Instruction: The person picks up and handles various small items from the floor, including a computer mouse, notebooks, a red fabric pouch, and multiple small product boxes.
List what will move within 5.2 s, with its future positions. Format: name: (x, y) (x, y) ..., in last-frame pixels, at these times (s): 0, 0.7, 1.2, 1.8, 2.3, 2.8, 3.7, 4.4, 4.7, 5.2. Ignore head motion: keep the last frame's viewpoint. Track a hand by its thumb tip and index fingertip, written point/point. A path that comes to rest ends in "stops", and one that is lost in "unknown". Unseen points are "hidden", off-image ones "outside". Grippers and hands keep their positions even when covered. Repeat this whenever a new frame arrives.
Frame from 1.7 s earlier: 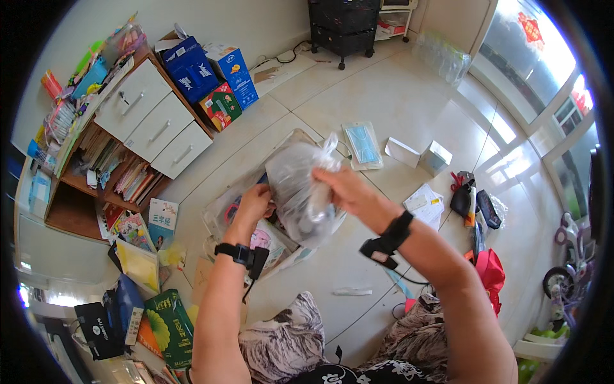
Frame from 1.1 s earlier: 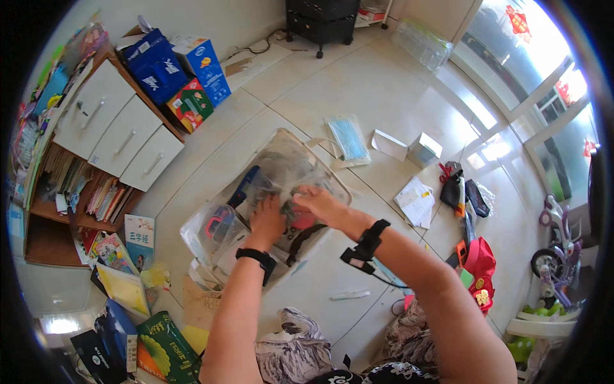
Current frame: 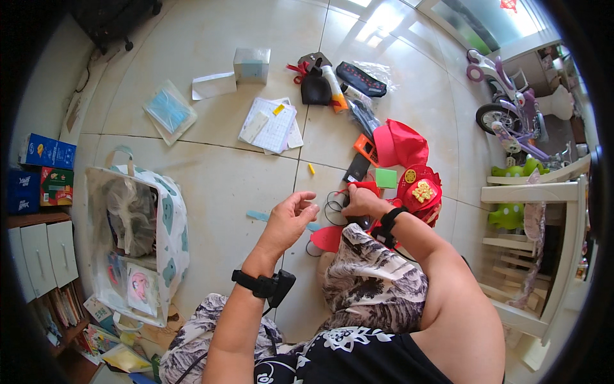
black wired computer mouse: (358, 218) (287, 175) (157, 148) (242, 168) (212, 175) (176, 168) (203, 185) (240, 200) (221, 181) (238, 186)
red cartoon paper decoration: (327, 238) (327, 238) (308, 162) (307, 191) (264, 194) (268, 174) (303, 154) (268, 175) (285, 166) (307, 129)
left hand: (316, 206)/(314, 196) (272, 172)/(280, 166) (145, 158)/(154, 141) (249, 169)/(253, 151) (202, 165)/(222, 153) (167, 170)/(189, 148) (215, 175)/(219, 175) (244, 192)/(254, 170) (210, 182)/(215, 165) (236, 184)/(248, 164)
right hand: (344, 205)/(351, 188) (298, 155)/(270, 163) (311, 162)/(311, 167) (301, 155)/(293, 152) (277, 183)/(272, 161) (293, 170)/(291, 172) (314, 145)/(319, 140) (287, 174)/(290, 163) (303, 150)/(300, 153) (330, 123)/(328, 126)

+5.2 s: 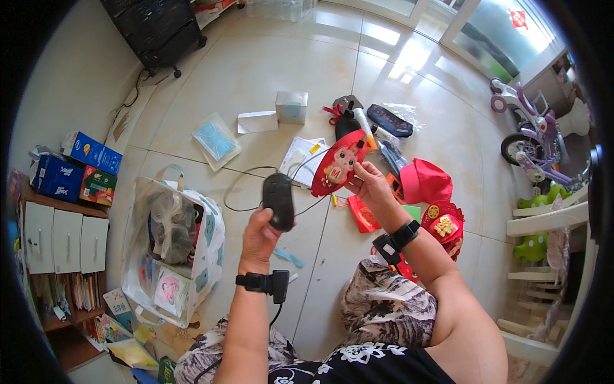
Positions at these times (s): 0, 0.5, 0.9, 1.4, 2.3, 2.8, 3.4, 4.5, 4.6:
black wired computer mouse: (278, 202) (310, 258) (302, 258) (303, 256) (307, 260) (308, 251) (312, 242) (112, 178) (109, 181)
red cartoon paper decoration: (339, 164) (323, 196) (308, 207) (320, 212) (353, 165) (356, 174) stops
left hand: (275, 207)/(286, 191) (302, 252)/(296, 246) (290, 212)/(284, 209) (280, 195)/(278, 201) (310, 229)/(309, 227) (313, 262)/(296, 242) (296, 237)/(301, 239) (93, 189)/(120, 169) (92, 192)/(118, 172)
right hand: (359, 160)/(357, 162) (336, 189)/(333, 191) (321, 202)/(319, 201) (328, 202)/(327, 199) (372, 157)/(368, 156) (332, 213)/(333, 213) (315, 236)/(314, 234) (260, 230)/(266, 240) (276, 242)/(282, 249)

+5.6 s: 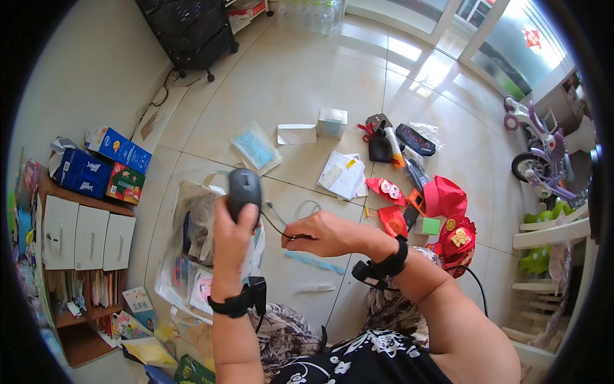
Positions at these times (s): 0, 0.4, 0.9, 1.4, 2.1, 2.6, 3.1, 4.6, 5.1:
black wired computer mouse: (245, 197) (267, 189) (311, 223) (271, 197) (169, 205) (274, 190) (241, 185) (297, 203) (260, 191)
left hand: (252, 202)/(246, 195) (272, 206)/(269, 191) (290, 241)/(297, 206) (279, 205)/(258, 193) (162, 206)/(174, 190) (256, 202)/(268, 179) (218, 199)/(248, 174) (274, 204)/(290, 188) (237, 193)/(258, 179)
right hand: (293, 238)/(291, 235) (301, 208)/(301, 216) (311, 205)/(311, 213) (312, 228)/(312, 223) (357, 145)/(351, 158) (333, 148)/(322, 160) (310, 186)/(304, 183) (311, 176)/(309, 170) (327, 181)/(327, 175)

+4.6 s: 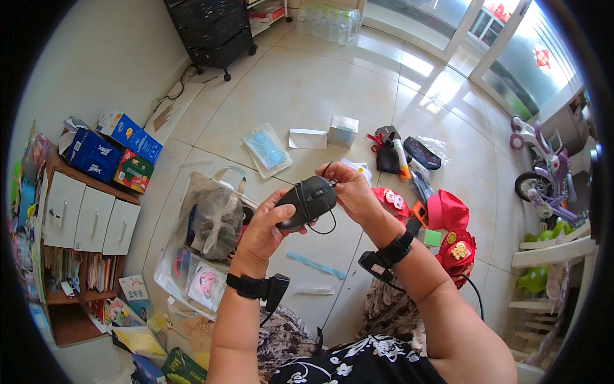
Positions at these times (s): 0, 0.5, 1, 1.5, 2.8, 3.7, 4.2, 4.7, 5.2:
black wired computer mouse: (306, 202) (271, 188) (223, 180) (221, 185) (270, 198) (264, 186) (267, 187) (276, 185) (276, 182)
left hand: (285, 199)/(300, 186) (250, 186)/(270, 176) (205, 182)/(218, 172) (207, 181)/(217, 176) (237, 204)/(278, 179) (239, 188)/(271, 170) (245, 188)/(273, 171) (253, 184)/(278, 173) (263, 177)/(273, 174)
right hand: (320, 177)/(319, 172) (335, 184)/(336, 178) (376, 148)/(372, 144) (406, 127)/(387, 121) (395, 132)/(387, 132) (332, 161)/(327, 170) (330, 163)/(321, 171) (313, 179)/(312, 185) (369, 140)/(339, 142)

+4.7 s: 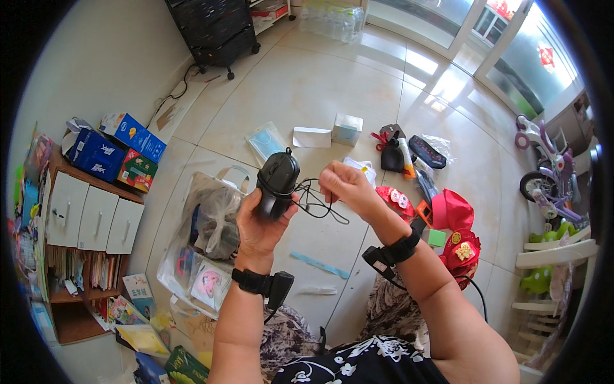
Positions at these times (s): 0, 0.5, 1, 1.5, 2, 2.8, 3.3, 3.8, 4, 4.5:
black wired computer mouse: (277, 184) (276, 182) (258, 183) (248, 176) (218, 182) (312, 237) (295, 256) (285, 245) (279, 239) (281, 236)
left hand: (254, 184)/(279, 173) (264, 177)/(274, 174) (246, 177)/(260, 172) (237, 181)/(251, 169) (206, 187)/(218, 163) (303, 195)/(304, 194) (298, 214)/(303, 219) (274, 199)/(281, 204) (267, 194)/(276, 196) (264, 190)/(276, 190)
right hand: (315, 179)/(314, 185) (371, 140)/(341, 141) (379, 152)/(371, 149) (343, 187)/(340, 174) (330, 171)/(325, 182) (333, 180)/(345, 204) (330, 165)/(324, 183) (371, 139)/(361, 133) (382, 131)/(371, 126) (330, 181)/(320, 173)

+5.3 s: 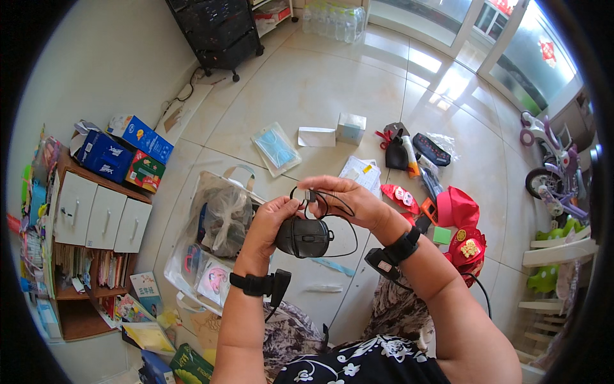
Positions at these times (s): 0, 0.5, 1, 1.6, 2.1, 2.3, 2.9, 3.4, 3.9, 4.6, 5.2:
black wired computer mouse: (302, 237) (290, 238) (269, 233) (292, 248) (282, 240) (258, 232) (260, 231) (265, 211) (255, 206) (291, 207) (302, 182)
left hand: (295, 197)/(299, 203) (282, 195)/(286, 204) (259, 193)/(265, 200) (292, 200)/(296, 208) (276, 194)/(281, 201) (249, 190)/(255, 194) (258, 186)/(266, 192) (252, 182)/(260, 184) (240, 184)/(248, 179) (264, 177)/(290, 184) (296, 204)/(298, 183)
right hand: (321, 196)/(304, 183) (377, 134)/(373, 136) (454, 133)/(451, 132) (321, 201)/(316, 197) (364, 141)/(354, 148) (441, 128)/(430, 127) (355, 156)/(352, 155) (331, 194)/(306, 184) (358, 177)/(344, 165) (303, 222)/(293, 179) (313, 201)/(294, 182)

